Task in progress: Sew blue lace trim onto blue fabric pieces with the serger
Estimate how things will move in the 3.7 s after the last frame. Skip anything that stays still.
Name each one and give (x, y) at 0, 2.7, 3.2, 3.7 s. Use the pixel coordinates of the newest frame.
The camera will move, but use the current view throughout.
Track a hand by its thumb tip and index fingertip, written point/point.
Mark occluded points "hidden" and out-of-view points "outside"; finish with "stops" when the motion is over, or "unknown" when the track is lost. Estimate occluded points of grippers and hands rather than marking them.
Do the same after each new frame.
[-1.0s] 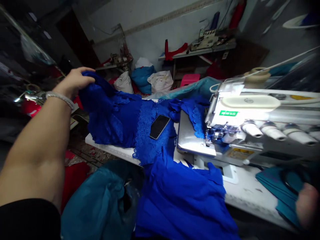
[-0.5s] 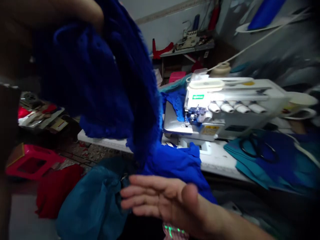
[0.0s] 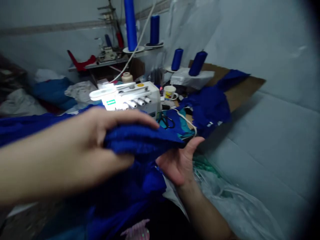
bundle of blue lace strips: (140, 143) (85, 143) stops
left hand: (132, 139)/(139, 111) outside outside outside

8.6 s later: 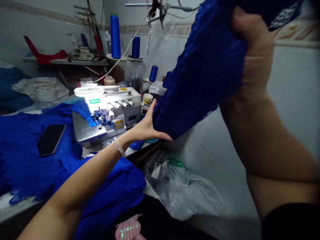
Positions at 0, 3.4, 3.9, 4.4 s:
bundle of blue lace strips: (210, 70) (144, 114) stops
blue fabric piece: (113, 190) (113, 190) (116, 184) (118, 174)
left hand: (171, 138)/(155, 98) (80, 168)/(83, 165) (92, 176)/(93, 169) (103, 169)/(96, 159)

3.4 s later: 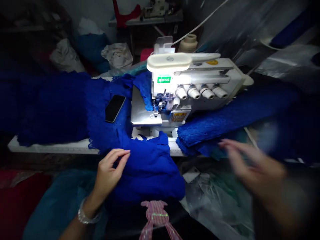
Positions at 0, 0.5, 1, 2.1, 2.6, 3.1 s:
blue fabric piece: (146, 170) (150, 169) (156, 165) (141, 160) (142, 163) (143, 160)
left hand: (128, 155)/(131, 152) (135, 162)/(137, 156) (147, 168)/(143, 151) (151, 124)/(146, 126) (151, 115)/(152, 116) (147, 111)/(147, 107)

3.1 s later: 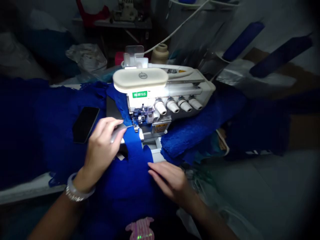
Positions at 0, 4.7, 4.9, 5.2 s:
blue fabric piece: (130, 180) (130, 199) stops
blue lace trim strip: hidden (147, 183) (138, 177) (134, 168)
left hand: (126, 131)/(126, 125) (145, 180)/(148, 163) (135, 165)/(130, 144) (130, 163)/(117, 139)
right hand: (156, 170)/(148, 161) (148, 213)/(144, 207) (139, 199)/(140, 191) (137, 186)/(136, 181)

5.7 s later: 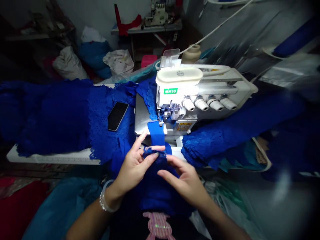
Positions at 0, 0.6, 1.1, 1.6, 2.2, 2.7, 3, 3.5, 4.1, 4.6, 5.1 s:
blue fabric piece: (147, 190) (147, 190) (147, 190) (147, 190) (147, 190) (146, 185) (145, 196) (134, 180) (142, 191) (158, 180) (170, 183)
blue lace trim strip: (155, 163) (156, 142) (156, 146) (156, 145) (153, 142) (149, 147) (143, 153) (160, 164) (160, 146) (160, 137) (162, 139)
left hand: (155, 156)/(147, 130) (155, 124)/(156, 120) (155, 128)/(152, 128) (155, 121)/(155, 122) (148, 144)/(145, 141) (136, 149)/(138, 150) (133, 159)/(134, 164) (154, 146)/(167, 140) (156, 169)/(165, 167) (159, 163)/(164, 164) (164, 163)/(172, 158)
right hand: (162, 171)/(162, 161) (161, 145)/(163, 149) (162, 149)/(164, 147) (163, 144)/(163, 127) (163, 148)/(156, 139) (167, 193)/(161, 185) (161, 189)/(156, 176) (153, 210)/(149, 199) (162, 151)/(156, 140) (163, 146)/(156, 139) (166, 144)/(158, 140)

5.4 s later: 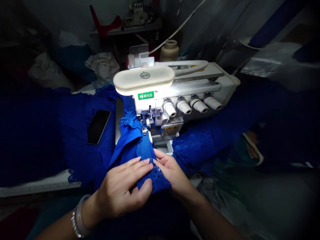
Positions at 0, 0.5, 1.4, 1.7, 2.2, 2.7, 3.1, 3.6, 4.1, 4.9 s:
blue fabric piece: (147, 213) (129, 188) (127, 207) (118, 168) (116, 184) (117, 187) (110, 183) (122, 200) (123, 194) (118, 144)
blue lace trim strip: (147, 155) (134, 146) (141, 155) (143, 170) (145, 179) (146, 181) (142, 174) (145, 178) (143, 169) (131, 124)
left hand: (148, 179)/(154, 171) (126, 147)/(134, 142) (133, 172)/(145, 166) (143, 217)/(152, 210) outside outside outside/(156, 225) (139, 151)/(148, 145) (140, 149)/(148, 143) (125, 127)/(125, 110)
right hand: (148, 157)/(140, 152) (141, 168)/(139, 159) (142, 194)/(145, 181) (147, 222)/(154, 212) outside/(160, 209) outside/(151, 220) outside outside/(147, 239) (167, 227)/(148, 210) (149, 150)/(146, 141)

